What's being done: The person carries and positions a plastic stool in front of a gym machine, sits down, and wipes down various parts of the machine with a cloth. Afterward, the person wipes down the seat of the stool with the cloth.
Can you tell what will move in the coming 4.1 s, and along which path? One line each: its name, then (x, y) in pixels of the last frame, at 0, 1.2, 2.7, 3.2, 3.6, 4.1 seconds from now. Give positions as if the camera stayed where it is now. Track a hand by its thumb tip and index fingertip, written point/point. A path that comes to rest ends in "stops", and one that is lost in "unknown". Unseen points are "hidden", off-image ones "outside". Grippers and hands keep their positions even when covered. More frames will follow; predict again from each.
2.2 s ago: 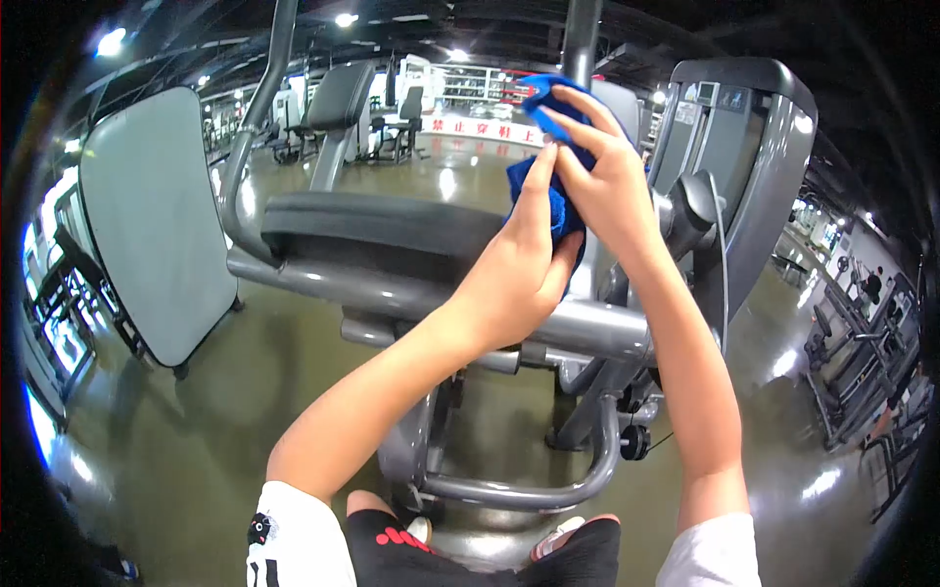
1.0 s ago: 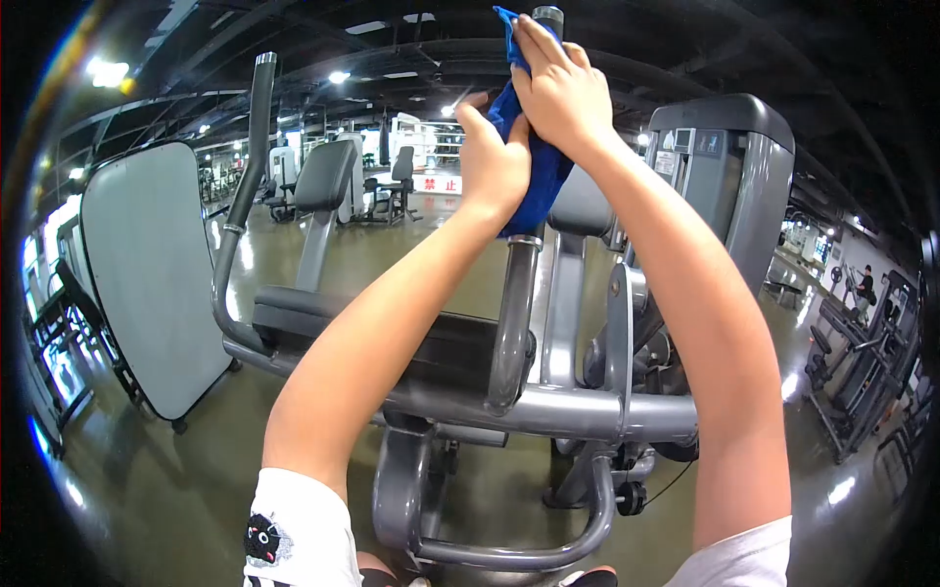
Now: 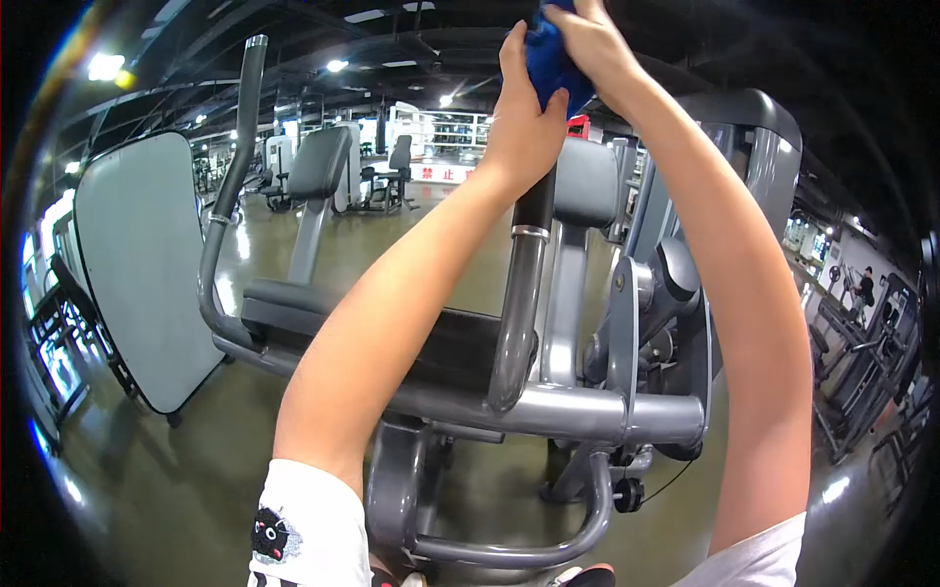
blue cleaning cloth: (555, 62) (558, 211) (391, 373) (259, 247) (242, 300) (296, 319)
left hand: (566, 88)/(514, 30) (529, 146)/(544, 171) (319, 376)/(322, 353) (226, 237)/(210, 222) (221, 306)/(197, 287) (277, 347)/(236, 333)
right hand: (550, 11)/outside (523, 87)/(530, 46) (418, 428)/(353, 366) (237, 305)/(216, 266) (269, 346)/(244, 323) (332, 350)/(329, 315)

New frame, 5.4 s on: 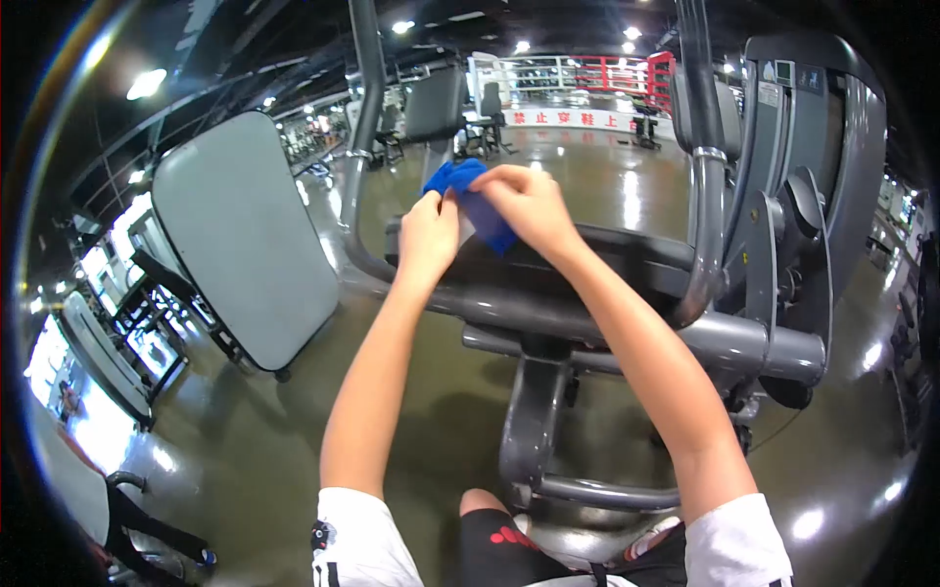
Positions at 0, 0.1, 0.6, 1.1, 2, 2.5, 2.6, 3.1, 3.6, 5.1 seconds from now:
blue cleaning cloth: (470, 198) (468, 182) (348, 122) (373, 234) (399, 325) (389, 282) (387, 285) (342, 294) (344, 280) (344, 328)
left hand: (448, 192)/(444, 210) (429, 158)/(443, 174) (331, 86)/(345, 104) (342, 185)/(336, 201) (377, 261)/(374, 258) (357, 243)/(359, 253) (349, 245)/(351, 255) (385, 300)/(370, 278) (373, 275)/(370, 262) (344, 255)/(344, 271)
right hand: (490, 184)/(480, 189) (517, 176)/(506, 178) (455, 222)/(452, 202) (459, 227)/(465, 217) (429, 259)/(400, 237) (414, 279)/(372, 241) (412, 280)/(375, 242) (408, 278)/(380, 240) (404, 274)/(379, 239) (393, 270)/(379, 238)

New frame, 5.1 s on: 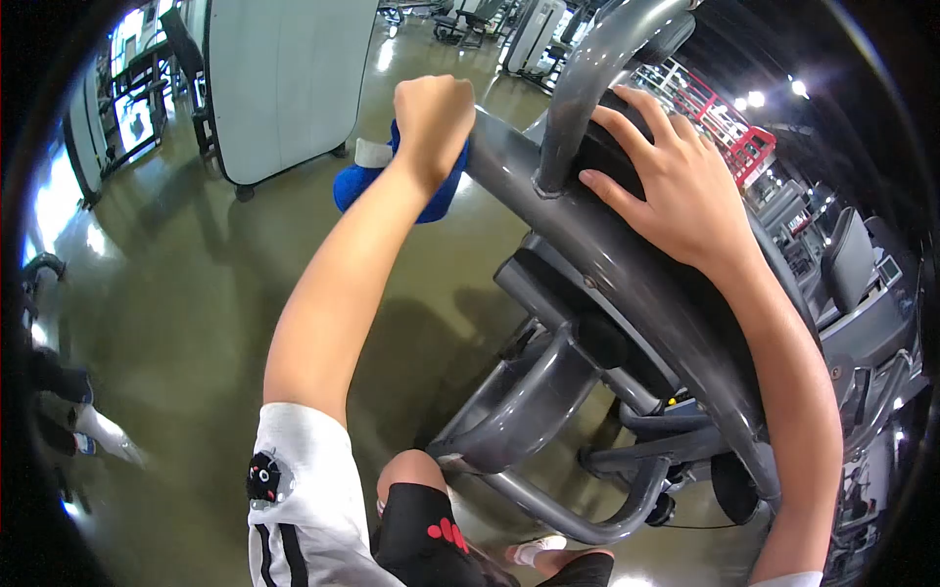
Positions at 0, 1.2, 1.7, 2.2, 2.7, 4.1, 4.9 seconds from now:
blue cleaning cloth: (394, 188) (509, 229) (486, 203) (550, 260) (624, 301) (498, 223) (559, 434)
left hand: (468, 87)/(447, 108) (514, 181)/(472, 183) (541, 215)/(493, 157) (609, 232)/(538, 200) (662, 365)/(662, 294) (458, 153)/(475, 162) (569, 400)/(571, 389)
right hand: (593, 172)/(603, 110) (602, 171)/(611, 115) (598, 173)/(610, 117) (599, 173)/(611, 117) (596, 175)/(604, 120) (589, 178)/(593, 120) (618, 175)/(623, 120)

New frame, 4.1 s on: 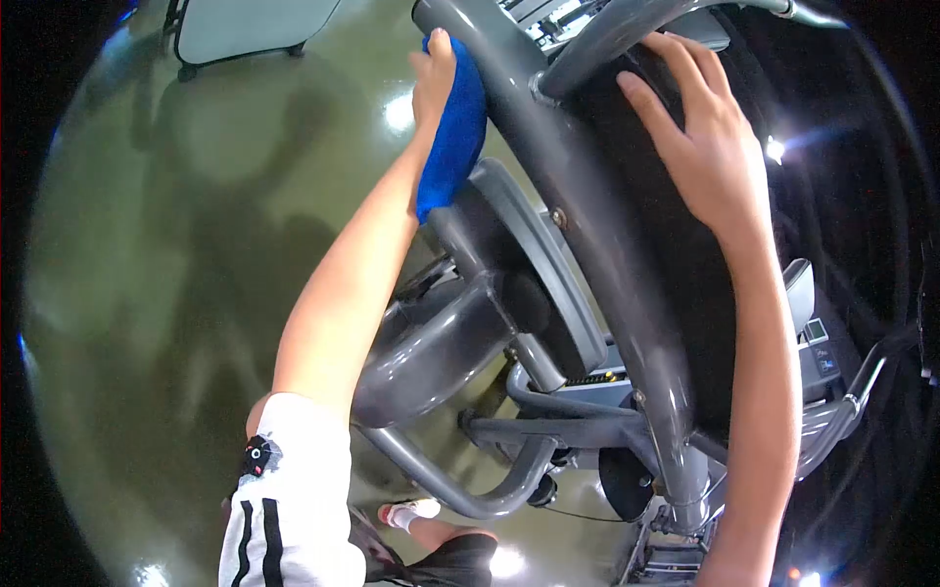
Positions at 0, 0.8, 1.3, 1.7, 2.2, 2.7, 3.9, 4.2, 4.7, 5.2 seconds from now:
blue cleaning cloth: (455, 129) (462, 396) (374, 437) (387, 498) (381, 501) (411, 507) (468, 363) (478, 322) (415, 359) (510, 350)
brown plastic stool: (357, 487) (357, 487) (357, 487) (352, 508) (349, 522) (360, 524) stops
left hand: (448, 33)/(455, 58) (480, 358)/(485, 345) (375, 409)/(356, 407) (399, 474)/(389, 477) (391, 501)/(388, 484) (407, 530)/(411, 520) (425, 397)/(418, 353) (437, 403)/(413, 349) (365, 355)/(348, 330) (430, 366)/(409, 333)
right hand: (628, 85)/(649, 38) (675, 91)/(688, 51) (438, 502)/(437, 489) (401, 515)/(393, 506) (384, 523)/(377, 514) (400, 520)/(396, 503) (436, 388)/(463, 359) (437, 334)/(465, 297) (359, 383)/(365, 363) (495, 368)/(508, 352)

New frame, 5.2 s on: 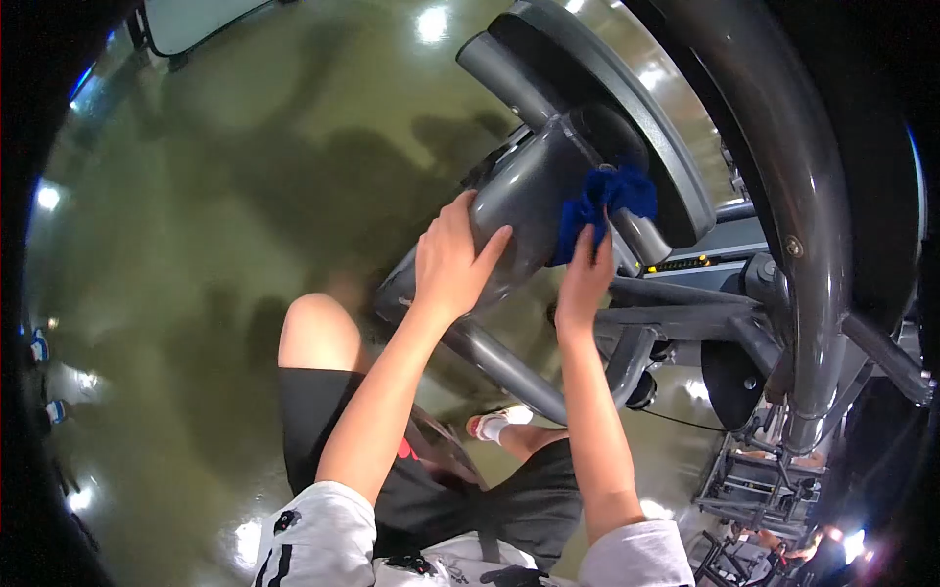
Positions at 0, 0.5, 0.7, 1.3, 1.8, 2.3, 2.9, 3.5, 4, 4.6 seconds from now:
blue cleaning cloth: (602, 205) (647, 144) (625, 109) (551, 29) (682, 157) (648, 218) (660, 250) (647, 216) (681, 283) (674, 159)
right hand: (586, 228)/(600, 209) (618, 149)/(635, 124) (595, 125)/(614, 115) (543, 53)/(552, 37) (684, 183)/(696, 165) (618, 236)/(627, 223) (649, 269)/(662, 244) (649, 242)/(653, 225) (691, 314)/(701, 272) (667, 159)/(673, 131)

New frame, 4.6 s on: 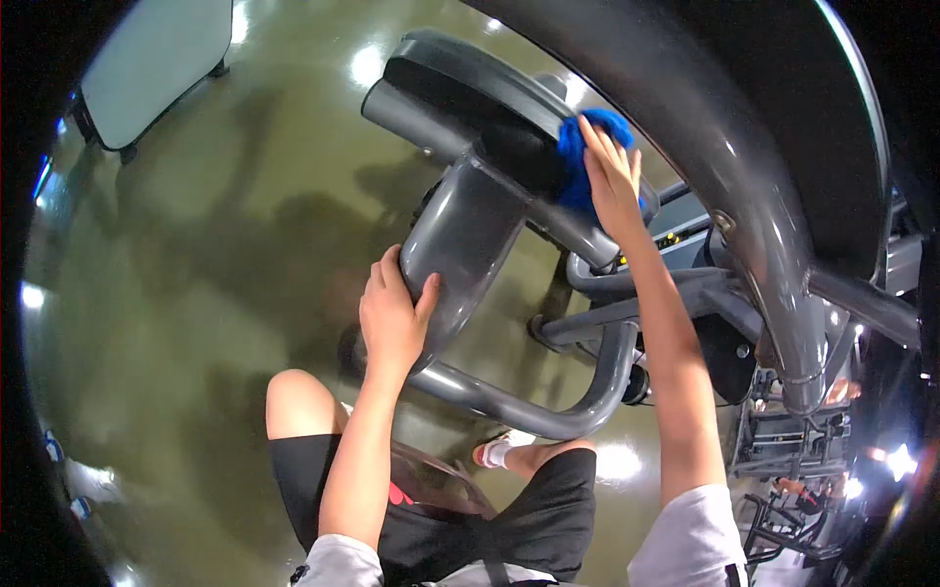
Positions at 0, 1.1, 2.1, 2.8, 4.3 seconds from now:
blue cleaning cloth: (592, 154) (432, 115) (398, 144) (407, 116) (401, 278)
left hand: (429, 276)/(396, 248) (438, 281)/(396, 249) (442, 282)/(397, 249) (437, 279)/(396, 248) (402, 291)/(387, 263)
right hand: (584, 156)/(584, 125) (426, 141)/(424, 123) (412, 154)/(403, 146) (425, 126)/(399, 104) (430, 335)/(425, 311)

